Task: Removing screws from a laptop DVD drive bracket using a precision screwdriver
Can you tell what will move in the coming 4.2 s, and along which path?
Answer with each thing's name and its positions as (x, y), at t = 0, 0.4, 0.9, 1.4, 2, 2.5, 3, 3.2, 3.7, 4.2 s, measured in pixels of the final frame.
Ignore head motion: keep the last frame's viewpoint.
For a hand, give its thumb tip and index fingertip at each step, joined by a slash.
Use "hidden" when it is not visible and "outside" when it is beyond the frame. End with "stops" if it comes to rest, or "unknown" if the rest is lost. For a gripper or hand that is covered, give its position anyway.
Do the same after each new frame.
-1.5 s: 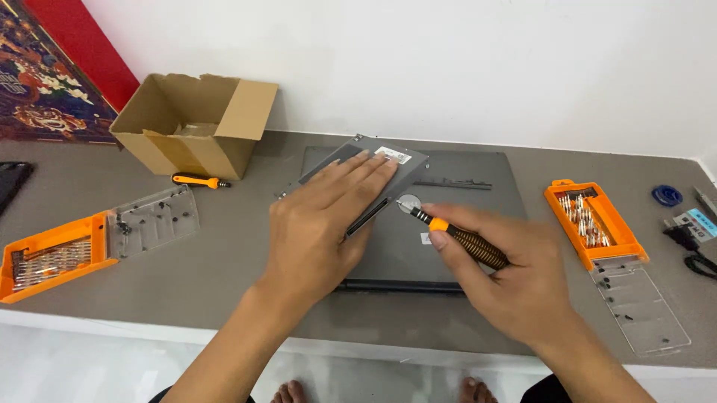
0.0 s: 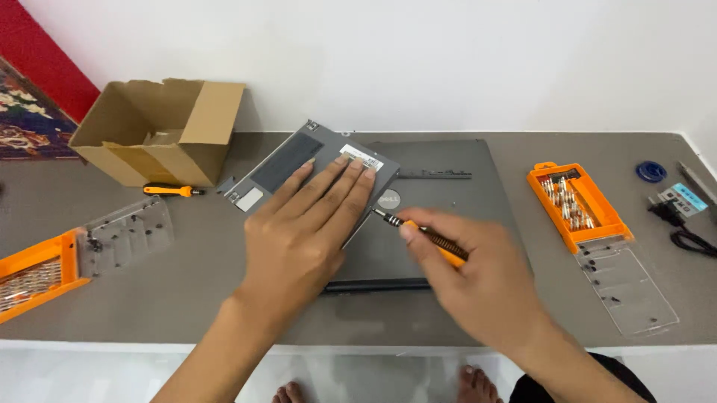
gray and silver laptop DVD drive: (311, 188) (316, 198) (322, 197) (314, 170) (324, 176) (330, 178) (320, 175) stops
orange and black precision screwdriver: (431, 240) (412, 241) (417, 246) (408, 240) (409, 243) (442, 250) (427, 259) (418, 238) (431, 257) (420, 239)
left hand: (311, 207)/(371, 174) (323, 203)/(370, 184) (327, 204)/(373, 179) (353, 194)/(373, 168) (360, 188)/(388, 173) (351, 201)/(386, 178) (349, 192)/(375, 170) (348, 193)/(378, 173) (350, 193)/(380, 173) (352, 198)/(378, 173)
right hand: (409, 232)/(395, 227) (402, 246)/(393, 226) (405, 250)/(392, 221) (408, 236)/(387, 253) (407, 251)/(401, 227) (442, 223)/(396, 218) (413, 251)/(415, 236) (443, 233)/(411, 251) (423, 251)/(420, 237) (422, 243)/(413, 246)

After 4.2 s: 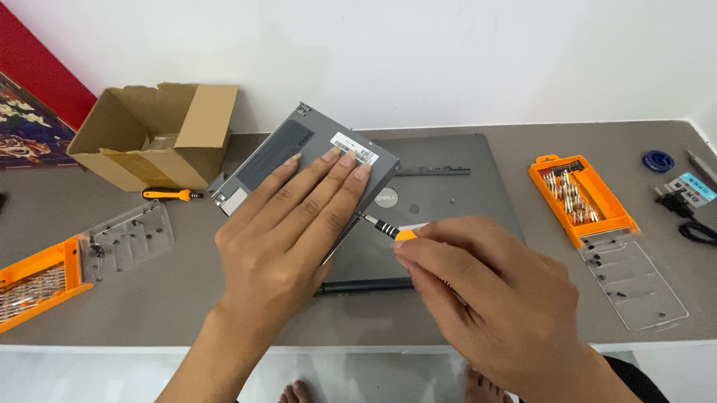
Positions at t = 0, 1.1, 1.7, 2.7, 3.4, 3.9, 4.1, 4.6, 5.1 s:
gray and silver laptop DVD drive: (306, 182) (311, 185) (357, 212) (317, 185) (351, 199) (330, 146) (337, 137) (338, 172) (331, 175)
orange and black precision screwdriver: (411, 241) (427, 242) (481, 196) (484, 177) (464, 192) (422, 214) (432, 204) (462, 170) (448, 190)
left hand: (339, 202)/(365, 174) (328, 197)/(368, 177) (367, 226)/(398, 197) (254, 153)/(275, 134) (297, 156)/(296, 163) (241, 135)/(251, 124) (251, 134)/(259, 107) (313, 195)/(314, 178) (328, 185)/(322, 161)
right hand: (413, 245)/(403, 248) (433, 235)/(417, 261) (448, 206)/(435, 171) (453, 172)/(428, 160) (417, 201)/(411, 181) (388, 239)/(398, 181) (400, 228)/(404, 177) (440, 173)/(420, 152) (389, 215)/(402, 176)

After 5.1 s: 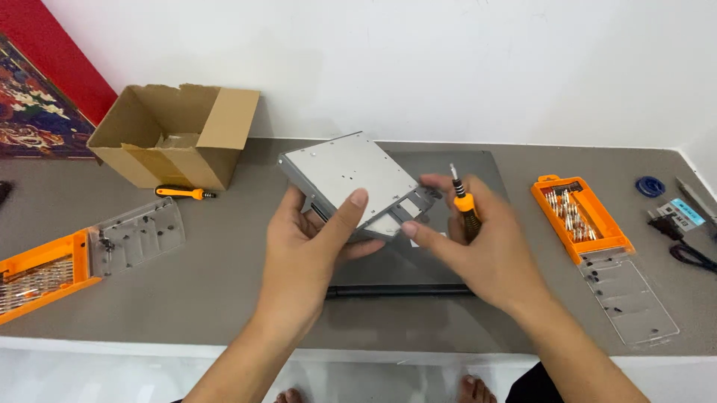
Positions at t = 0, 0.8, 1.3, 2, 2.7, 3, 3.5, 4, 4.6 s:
gray and silver laptop DVD drive: (355, 186) (357, 191) (356, 164) (357, 145) (359, 147) (359, 147) (357, 141) (358, 135) (350, 143)
orange and black precision screwdriver: (465, 206) (456, 214) (432, 234) (425, 240) (426, 241) (426, 243) (423, 240) (418, 239) (415, 248)
left hand: (359, 195)/(347, 172) (349, 196)/(362, 197) (335, 192)/(333, 173) (339, 191)/(331, 160) (342, 192)/(333, 160) (342, 194)/(333, 157) (343, 192)/(327, 151) (348, 196)/(334, 157) (345, 200)/(332, 165)
right hand: (408, 227)/(420, 190) (407, 232)/(424, 212) (421, 244)/(392, 224) (416, 241)/(417, 253) (417, 240)/(416, 260) (414, 243)/(415, 258) (421, 235)/(409, 256) (421, 231)/(401, 253) (405, 253)/(407, 240)

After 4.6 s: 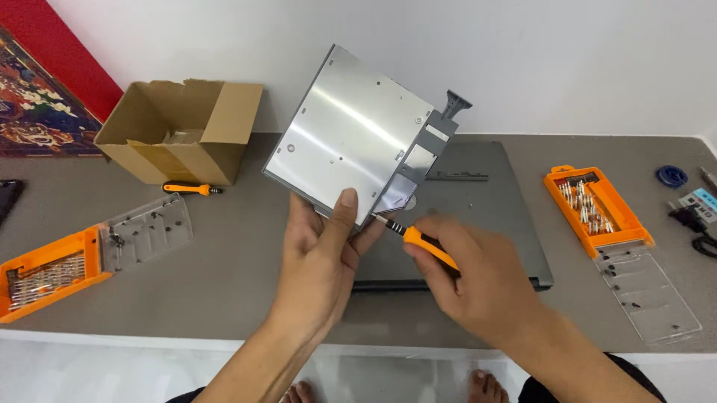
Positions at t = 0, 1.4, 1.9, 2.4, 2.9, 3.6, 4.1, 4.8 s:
gray and silver laptop DVD drive: (355, 137) (350, 131) (347, 137) (341, 149) (344, 148) (353, 157) stops
orange and black precision screwdriver: (423, 244) (426, 236) (423, 240) (412, 242) (411, 236) (418, 231) (420, 230) (424, 236)
left hand: (349, 195)/(337, 159) (343, 195)/(332, 164) (345, 197)/(330, 166) (336, 199)/(329, 174) (337, 197)/(333, 174) (340, 193)/(338, 163) (340, 193)/(336, 173) (343, 193)/(338, 166)
right hand: (414, 249)/(415, 236) (436, 230)/(425, 267) (423, 248)/(415, 234) (410, 247)/(410, 231) (416, 244)/(413, 223) (433, 222)/(414, 219) (427, 224)/(417, 217) (423, 233)/(420, 216)

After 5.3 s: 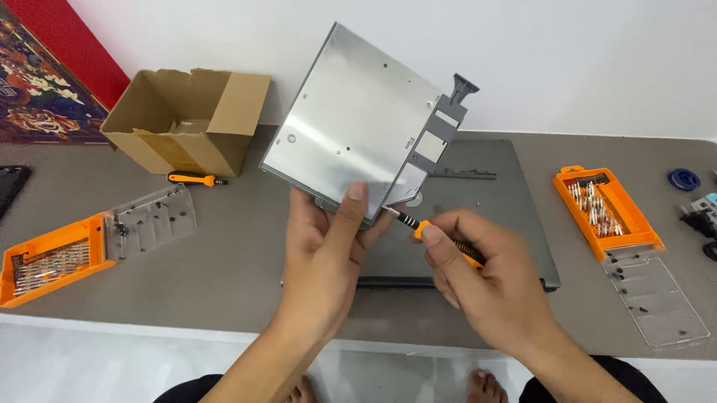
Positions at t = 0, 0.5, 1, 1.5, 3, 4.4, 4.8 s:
gray and silver laptop DVD drive: (358, 127) (360, 124) (354, 140) (344, 142) (446, 132) (413, 151) (435, 180)
orange and black precision screwdriver: (437, 237) (437, 240) (469, 193) (418, 216) (423, 208) stops
left hand: (358, 190)/(342, 153) (355, 191)/(342, 154) (315, 172)/(324, 159) (284, 159)/(311, 171) (418, 201)/(415, 158) (384, 193)/(390, 174) (396, 212)/(409, 191)
right hand: (430, 232)/(425, 254) (417, 246)/(428, 228) (478, 189)/(465, 202) (417, 224)/(413, 195) (483, 180)/(489, 145) (445, 198)/(464, 137) (419, 253)/(441, 133)

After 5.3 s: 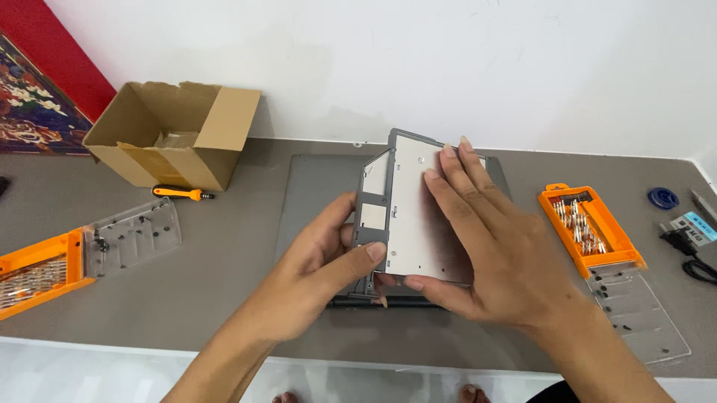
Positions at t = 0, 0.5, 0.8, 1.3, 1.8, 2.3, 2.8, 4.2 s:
gray and silver laptop DVD drive: (421, 209) (434, 230) (428, 231) (417, 239) (424, 284) (421, 278) (424, 282) (363, 178)
left hand: (381, 247)/(400, 217) (383, 271)/(401, 244) (394, 235)/(402, 206) (374, 244)/(386, 218) (389, 251)/(396, 252) (388, 266)/(396, 260) (389, 261)/(405, 249) (341, 188)/(405, 159)
right hand: (407, 281)/(431, 172) (509, 167)/(501, 129) (495, 175)/(468, 180) (480, 197)/(459, 191) (454, 225)/(467, 269) (456, 243)/(426, 246) (463, 229)/(434, 241) (387, 269)/(399, 222)

